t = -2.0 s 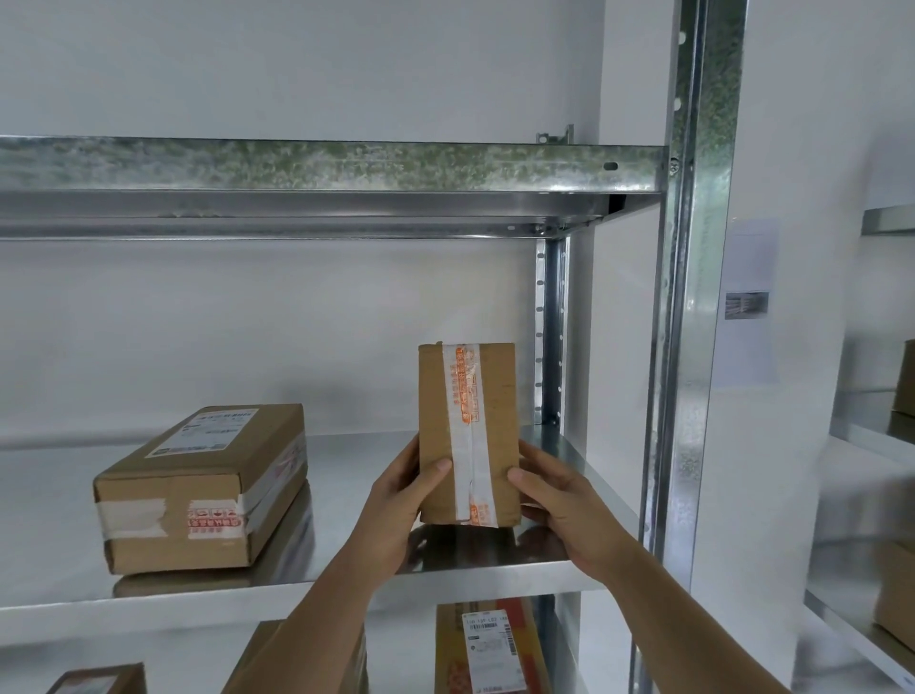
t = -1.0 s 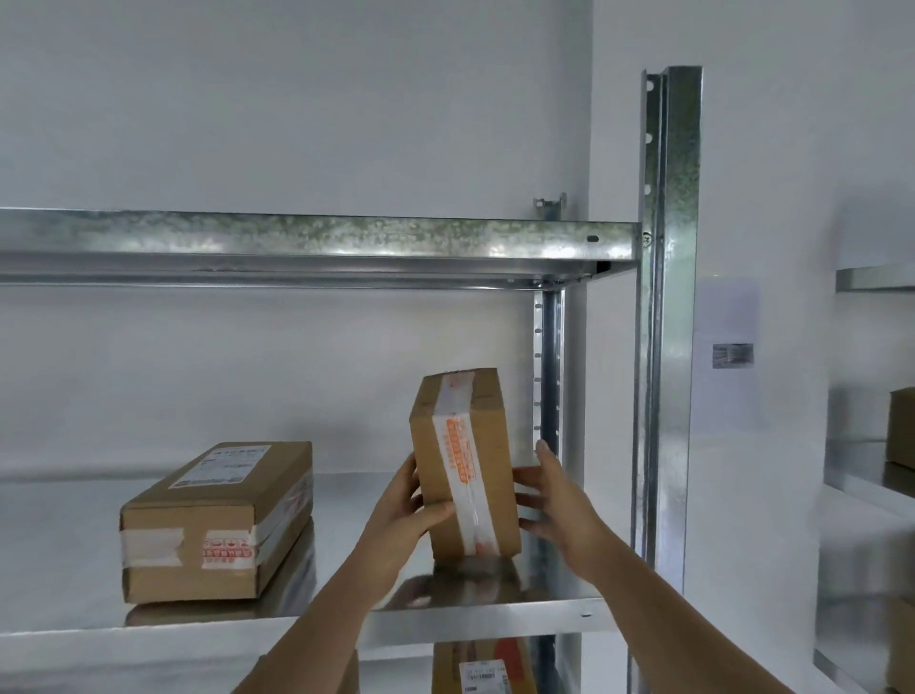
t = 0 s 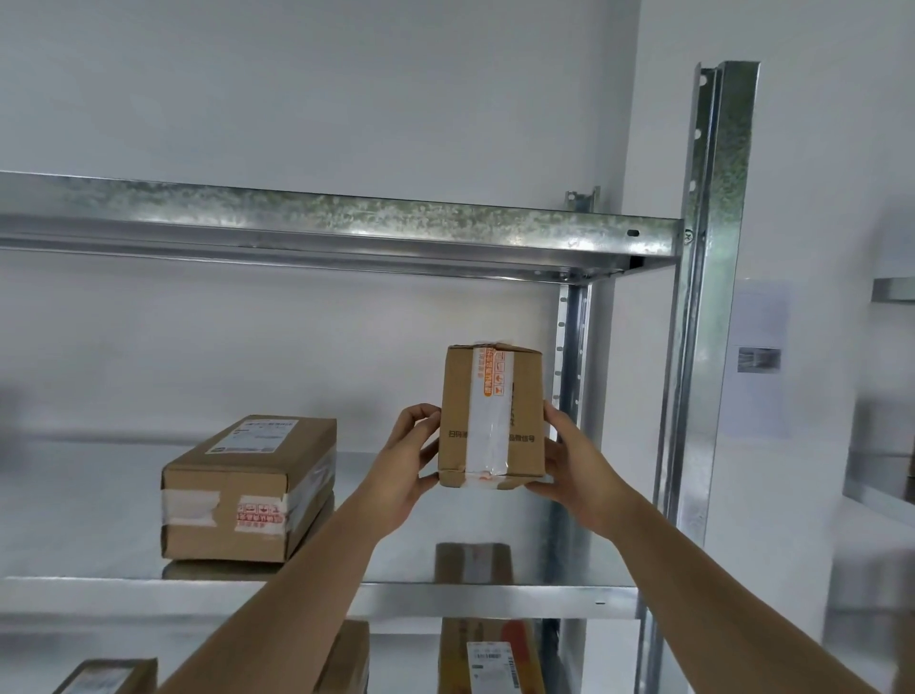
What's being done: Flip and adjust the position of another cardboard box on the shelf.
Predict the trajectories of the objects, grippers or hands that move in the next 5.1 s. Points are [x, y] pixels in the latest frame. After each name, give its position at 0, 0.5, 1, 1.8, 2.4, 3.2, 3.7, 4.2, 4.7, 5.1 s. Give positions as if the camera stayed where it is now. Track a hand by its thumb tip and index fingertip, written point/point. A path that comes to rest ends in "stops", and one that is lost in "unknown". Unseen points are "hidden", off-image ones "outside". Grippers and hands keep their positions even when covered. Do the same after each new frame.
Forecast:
brown cardboard box with white tape and black logo: [492, 416] [489, 415] [494, 425] [501, 433] [500, 483] [494, 494] [494, 494] [492, 496] [498, 486] [491, 502]
left hand: [438, 417]/[444, 416] [433, 406]/[446, 406] [429, 398]/[457, 401] [449, 416]/[471, 421] [448, 426]/[465, 449] [506, 434]/[483, 475] [506, 442]/[484, 474] [504, 440]/[482, 471] [460, 441]/[461, 453] [491, 440]/[473, 470]
right hand: [540, 406]/[520, 406] [548, 402]/[524, 403] [556, 404]/[527, 417] [543, 422]/[523, 433] [542, 429]/[514, 461] [487, 435]/[496, 470] [486, 442]/[492, 471] [483, 439]/[492, 468] [505, 440]/[518, 463] [495, 457]/[515, 470]

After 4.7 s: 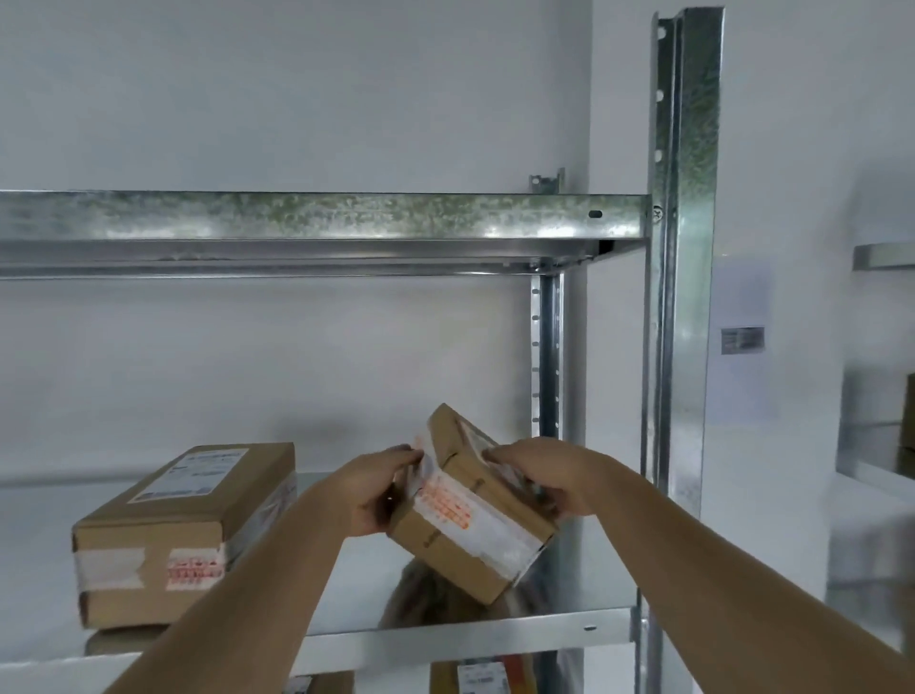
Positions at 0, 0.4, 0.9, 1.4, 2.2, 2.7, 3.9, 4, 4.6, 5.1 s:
brown cardboard box with white tape and black logo: [470, 507] [465, 524] [465, 527] [465, 529] [471, 500] [471, 521] [472, 522] [470, 521] [470, 510] [475, 530]
left hand: [425, 459]/[430, 472] [459, 457]/[445, 487] [453, 488]/[443, 493] [455, 492]/[444, 495] [433, 459]/[429, 469] [472, 460]/[462, 480] [463, 461]/[460, 479] [460, 457]/[457, 476] [403, 475]/[422, 479] [461, 481]/[452, 498]
right hand: [474, 455]/[492, 477] [464, 475]/[490, 485] [465, 487]/[474, 495] [465, 492]/[472, 495] [492, 443]/[497, 459] [463, 455]/[478, 477] [462, 461]/[481, 476] [459, 457]/[475, 475] [474, 456]/[484, 491] [474, 478]/[494, 494]

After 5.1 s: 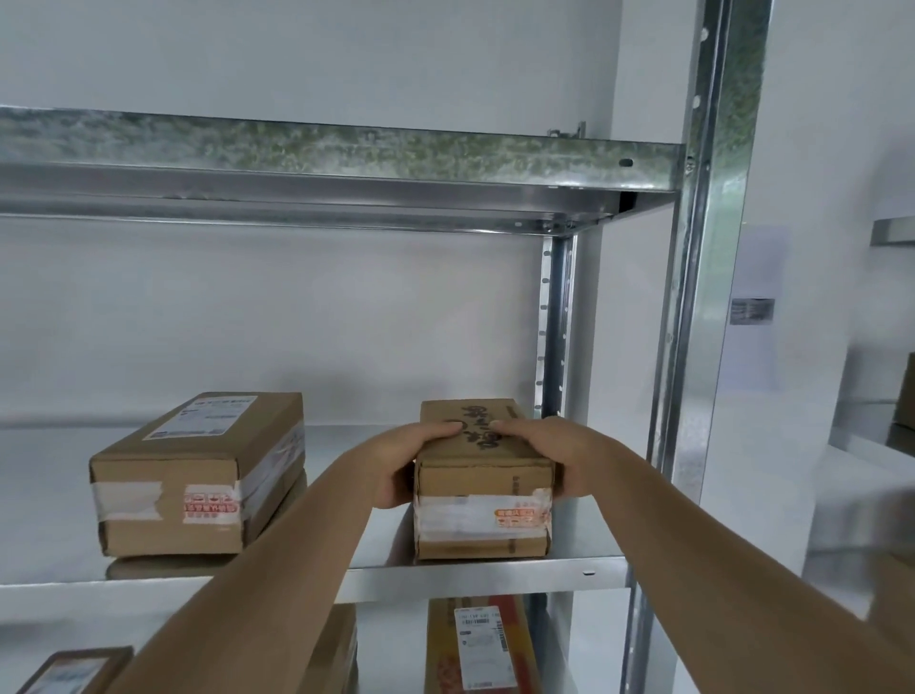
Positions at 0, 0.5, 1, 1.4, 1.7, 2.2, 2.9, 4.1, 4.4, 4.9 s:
brown cardboard box with white tape and black logo: [482, 481] [482, 481] [482, 482] [481, 480] [469, 411] [477, 427] [475, 456] [475, 450] [476, 446] [465, 430]
left hand: [471, 433]/[459, 450] [468, 436]/[458, 451] [464, 442]/[458, 452] [470, 431]/[457, 446] [449, 370]/[447, 379] [454, 344]/[436, 373] [465, 363]/[449, 399] [451, 332]/[455, 380] [399, 359]/[408, 423] [401, 409]/[420, 431]
right hand: [483, 431]/[500, 448] [485, 438]/[497, 450] [486, 442]/[500, 451] [480, 430]/[496, 452] [511, 335]/[498, 381] [495, 355]/[513, 376] [479, 368]/[501, 407] [502, 326]/[509, 386] [565, 394]/[532, 440] [547, 424]/[514, 443]

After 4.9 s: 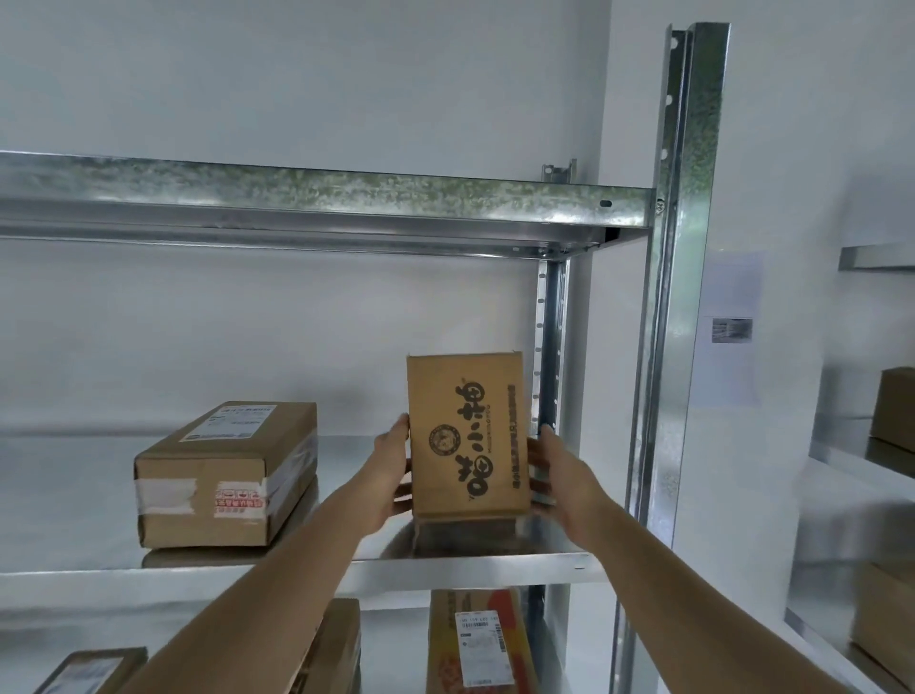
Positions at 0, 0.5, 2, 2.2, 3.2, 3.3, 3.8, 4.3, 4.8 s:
brown cardboard box with white tape and black logo: [467, 436] [470, 381] [469, 455] [468, 456] [467, 455] [468, 453] [464, 421] [465, 434] [457, 461]
left hand: [409, 416]/[426, 437] [379, 308]/[421, 365] [468, 376]/[441, 420] [465, 377]/[441, 418] [454, 357]/[436, 410] [440, 347]/[434, 406] [430, 375]/[435, 402] [447, 369]/[441, 379] [448, 394]/[446, 369]
right hand: [541, 430]/[511, 448] [562, 334]/[529, 366] [471, 381]/[498, 421] [472, 383]/[496, 418] [491, 366]/[503, 416] [501, 374]/[506, 417] [540, 349]/[504, 388] [504, 397]/[486, 428] [507, 423]/[492, 439]

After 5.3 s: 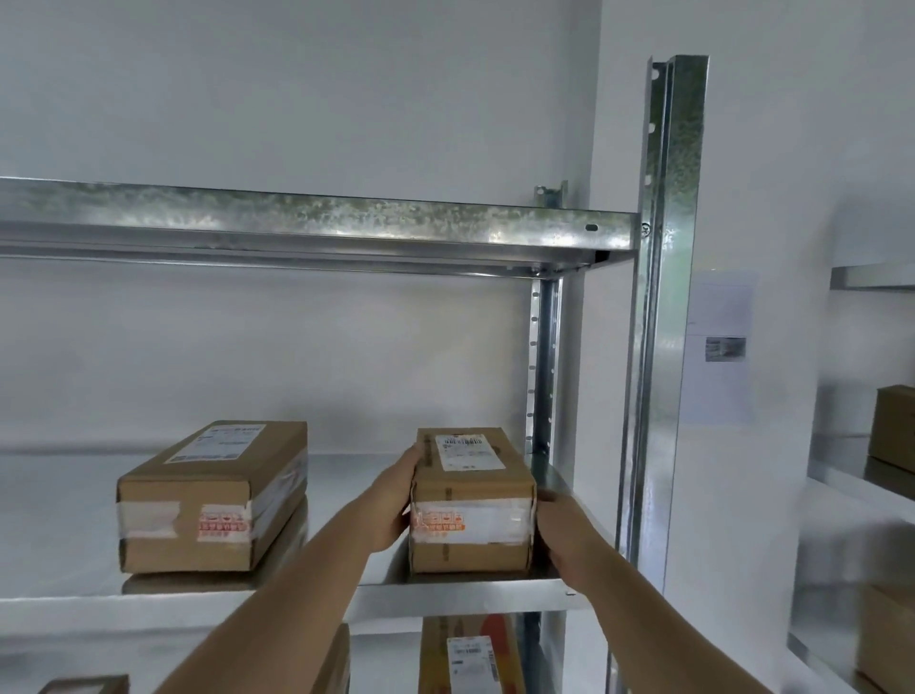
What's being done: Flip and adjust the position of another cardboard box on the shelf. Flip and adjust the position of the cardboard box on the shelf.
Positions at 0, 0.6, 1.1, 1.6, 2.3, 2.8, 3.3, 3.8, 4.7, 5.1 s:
cardboard box with red print and yellow tape: [470, 658] [470, 658] [470, 658] [470, 658] [470, 658] outside outside outside outside outside
left hand: [420, 439]/[448, 460] [419, 470]/[445, 480] [397, 462]/[426, 471] [390, 581]/[407, 556] outside [425, 688]/outside outside outside outside outside
right hand: [530, 508]/[506, 507] [528, 482]/[510, 482] [541, 486]/[518, 494] [560, 577]/[543, 557] outside outside outside outside outside outside

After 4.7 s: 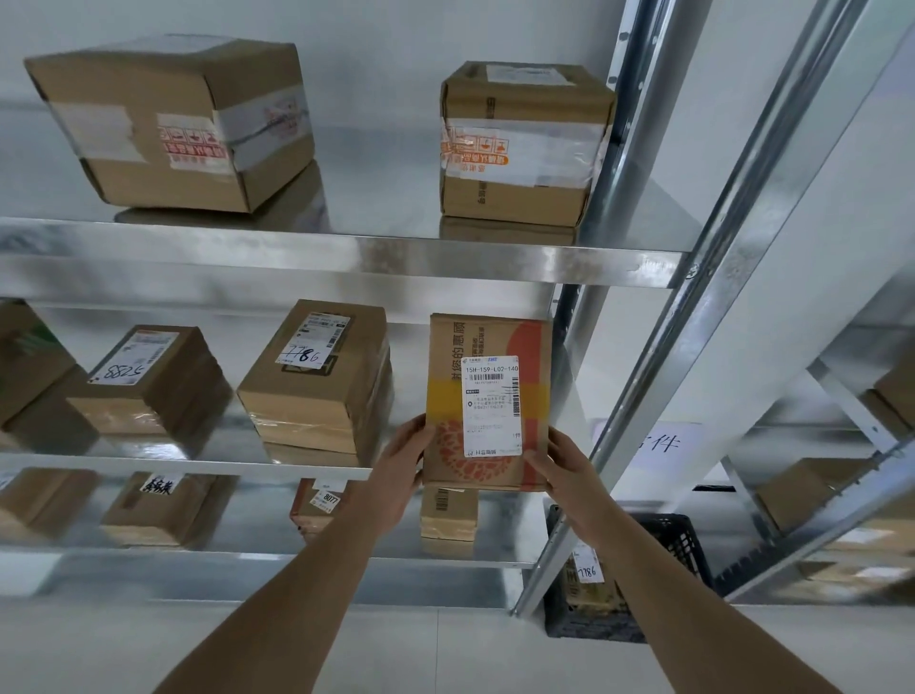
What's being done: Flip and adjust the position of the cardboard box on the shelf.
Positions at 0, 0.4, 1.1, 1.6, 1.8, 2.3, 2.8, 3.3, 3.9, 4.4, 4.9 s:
left hand: [434, 432]/[441, 420] [464, 435]/[439, 416] [446, 425]/[454, 395] [430, 414]/[445, 395] [431, 408]/[446, 396] [463, 429]/[458, 398] [444, 421]/[438, 398] [428, 394]/[447, 397] [425, 405]/[444, 395] [433, 392]/[451, 398] [444, 404]/[450, 397]
right hand: [525, 454]/[522, 425] [545, 428]/[531, 426] [525, 438]/[543, 425] [522, 429]/[525, 407] [521, 432]/[527, 411] [545, 425]/[530, 421] [529, 423]/[552, 409] [534, 427]/[533, 410] [558, 435]/[536, 427] [554, 435]/[532, 421] [539, 419]/[545, 408]

